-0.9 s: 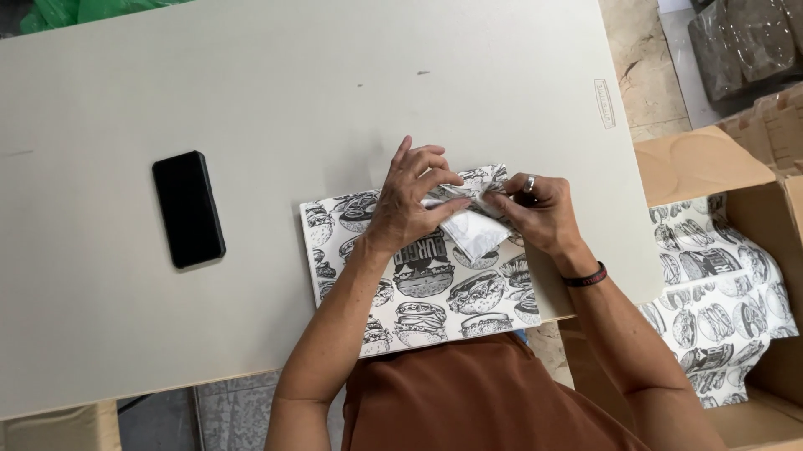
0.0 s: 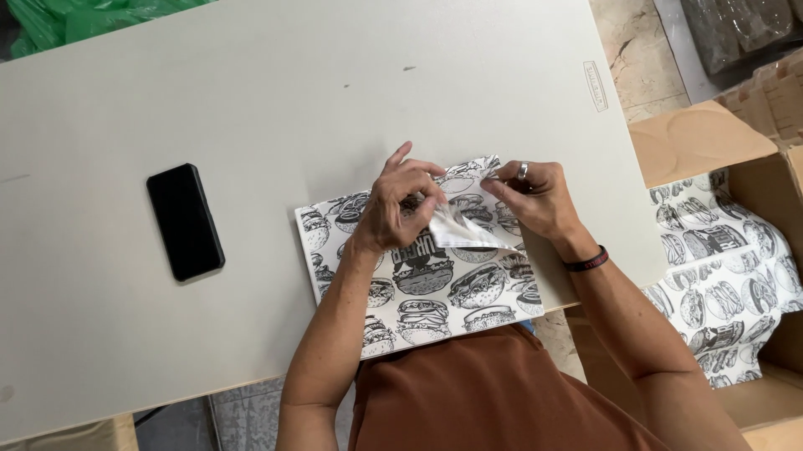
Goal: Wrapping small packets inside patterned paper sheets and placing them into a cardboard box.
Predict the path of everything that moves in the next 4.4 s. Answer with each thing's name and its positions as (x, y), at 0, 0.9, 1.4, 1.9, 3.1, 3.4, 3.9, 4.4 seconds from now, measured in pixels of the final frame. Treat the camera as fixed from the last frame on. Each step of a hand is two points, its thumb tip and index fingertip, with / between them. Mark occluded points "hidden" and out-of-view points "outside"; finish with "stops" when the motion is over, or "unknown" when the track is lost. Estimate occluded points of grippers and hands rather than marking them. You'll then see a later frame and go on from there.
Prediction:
left hand: (439, 202)/(433, 209) (456, 194)/(441, 198) (446, 184)/(439, 205) (454, 195)/(443, 186) (453, 186)/(436, 205) (455, 190)/(438, 187) (455, 183)/(439, 204) (453, 185)/(437, 190)
right hand: (486, 184)/(487, 190) (485, 187)/(468, 170) (505, 174)/(484, 163) (493, 181)/(473, 166) (504, 168)/(483, 165) (493, 178)/(470, 165) (501, 168)/(482, 163) (512, 165)/(487, 155)

